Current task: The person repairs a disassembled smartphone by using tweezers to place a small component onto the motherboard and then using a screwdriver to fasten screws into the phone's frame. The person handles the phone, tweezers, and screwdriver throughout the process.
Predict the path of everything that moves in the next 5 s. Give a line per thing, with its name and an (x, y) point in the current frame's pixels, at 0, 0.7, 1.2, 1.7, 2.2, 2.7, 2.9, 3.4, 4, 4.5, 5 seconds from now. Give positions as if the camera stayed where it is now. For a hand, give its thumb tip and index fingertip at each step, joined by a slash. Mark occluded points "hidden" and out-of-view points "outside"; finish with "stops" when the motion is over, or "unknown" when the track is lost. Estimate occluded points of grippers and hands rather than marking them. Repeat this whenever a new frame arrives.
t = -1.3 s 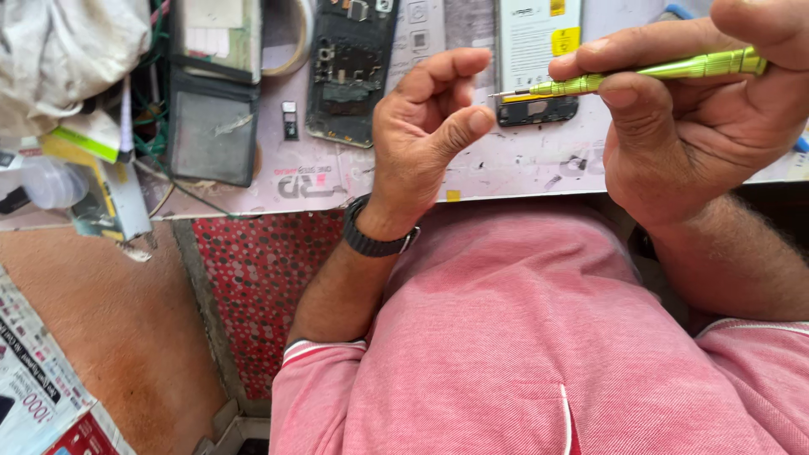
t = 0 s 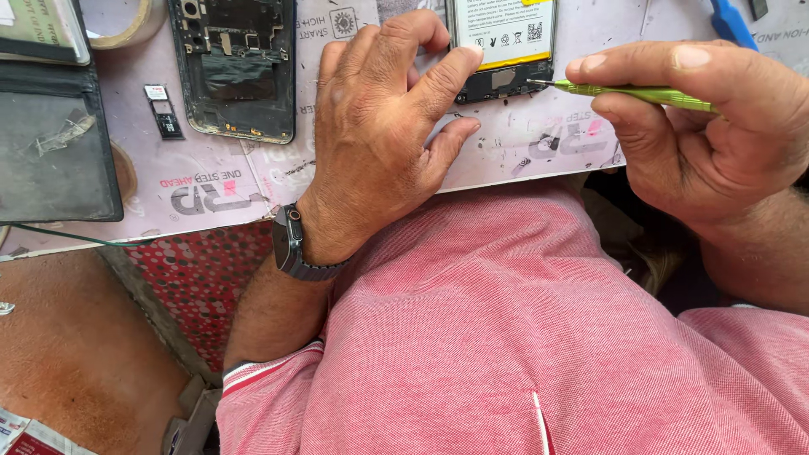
green precision screwdriver: (638, 94) (618, 94) (603, 98) (595, 94) (573, 96) (571, 92) (603, 88) (615, 82) (601, 83) (601, 75) (601, 68)
left hand: (475, 132)/(476, 54) (477, 130)/(474, 55) (469, 120)/(465, 47) (468, 117)/(465, 46) stops
right hand: (594, 104)/(612, 68) (561, 107)/(591, 55) (571, 121)/(597, 71) (606, 101)/(630, 73) (577, 127)/(593, 77) (586, 119)/(597, 72) (599, 111)/(615, 62) (614, 98)/(625, 50) (614, 103)/(630, 61) (581, 98)/(597, 64) (578, 86)/(586, 55)

